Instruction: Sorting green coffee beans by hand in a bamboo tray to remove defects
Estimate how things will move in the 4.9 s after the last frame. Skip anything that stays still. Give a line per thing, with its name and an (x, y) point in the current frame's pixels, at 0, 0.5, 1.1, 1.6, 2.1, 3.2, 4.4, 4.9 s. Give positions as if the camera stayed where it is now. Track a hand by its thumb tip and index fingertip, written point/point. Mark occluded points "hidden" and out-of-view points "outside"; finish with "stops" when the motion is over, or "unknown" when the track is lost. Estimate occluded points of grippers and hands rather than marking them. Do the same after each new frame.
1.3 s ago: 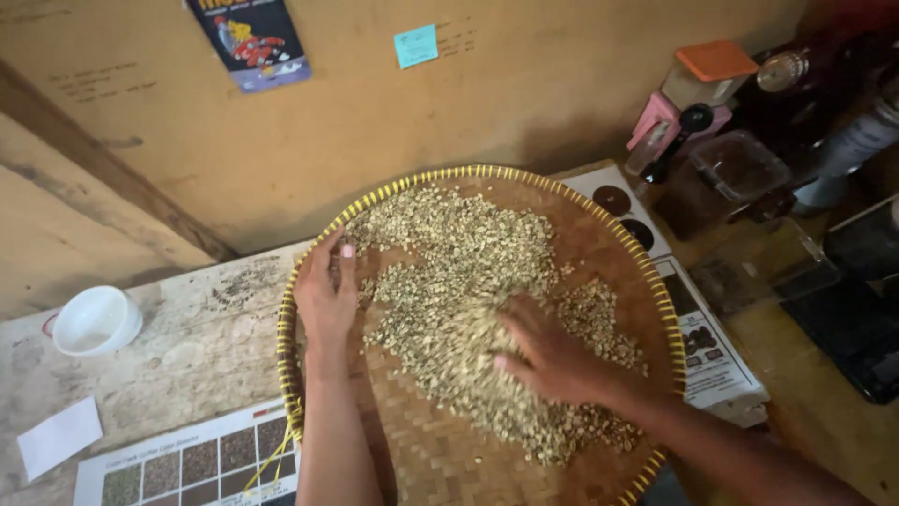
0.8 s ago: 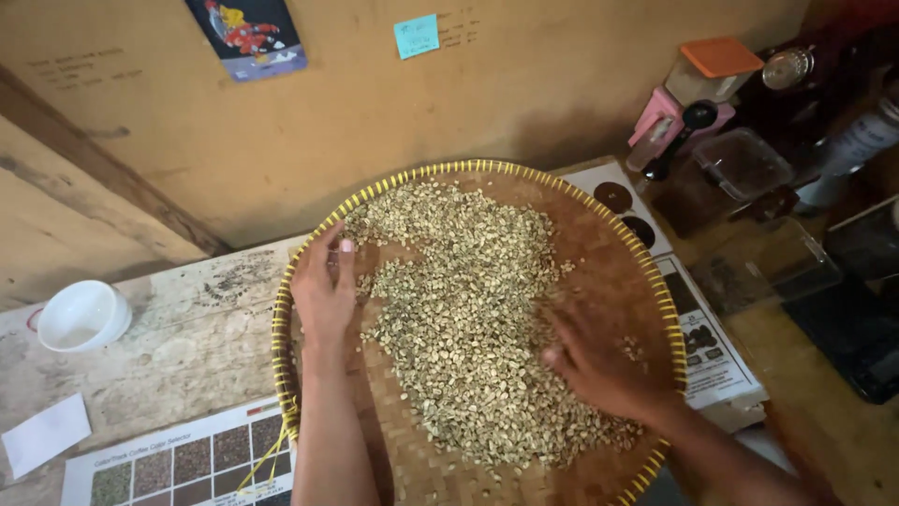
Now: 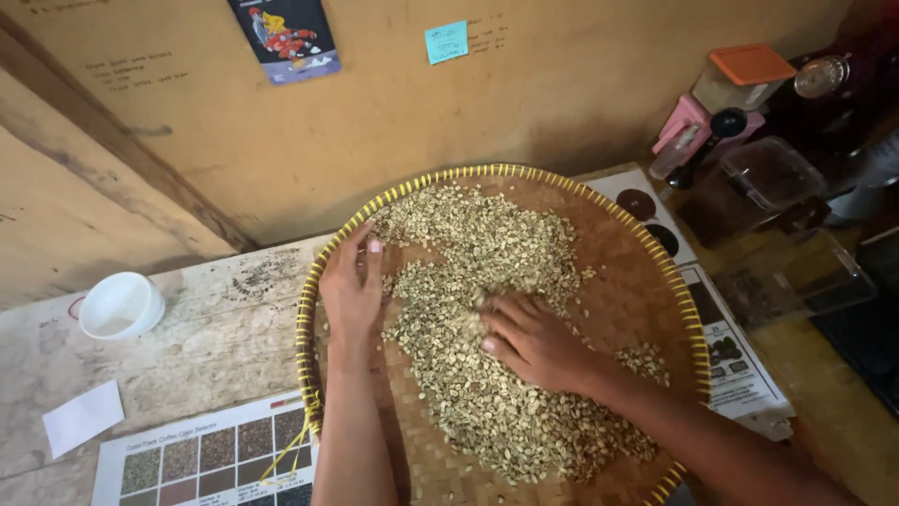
pile of green coffee beans: (494, 326) (500, 340) (487, 357) (492, 336) (484, 346) (491, 340) (507, 346) (509, 353)
left hand: (375, 244)/(373, 224) (375, 244)/(372, 226) (373, 241)/(371, 223) (376, 244)/(371, 225) (374, 242)/(369, 225) (377, 241)/(373, 225) (462, 276)/(449, 245) (491, 292)/(497, 270)
right hand: (481, 342)/(474, 315) (493, 240)/(488, 212) (494, 347)/(478, 339) (478, 404)/(467, 404) (533, 384)/(534, 389) (486, 412)/(466, 405) (546, 489)/(514, 450) (567, 373)/(552, 363)

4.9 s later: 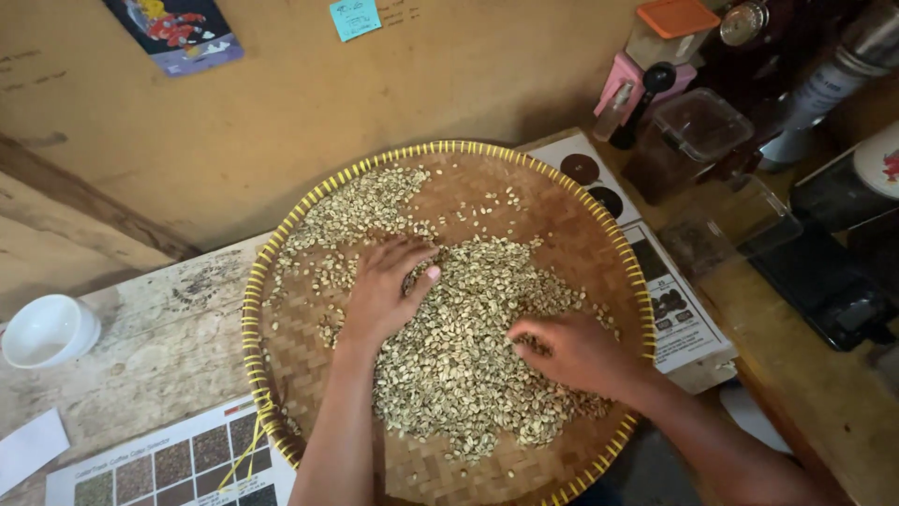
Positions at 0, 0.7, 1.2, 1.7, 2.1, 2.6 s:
pile of green coffee beans: (464, 330) (466, 338) (483, 330) (471, 332) (468, 306) (455, 314)
left hand: (438, 272)/(442, 249) (462, 293)/(459, 262) (450, 289)/(452, 259) (414, 265)/(406, 242) (348, 245)/(346, 227) (322, 243)/(323, 222)
right hand: (522, 343)/(508, 335) (506, 309)/(502, 304) (603, 279)/(600, 275) (707, 203)/(700, 198) (433, 493)/(389, 452) (403, 497)/(369, 460)

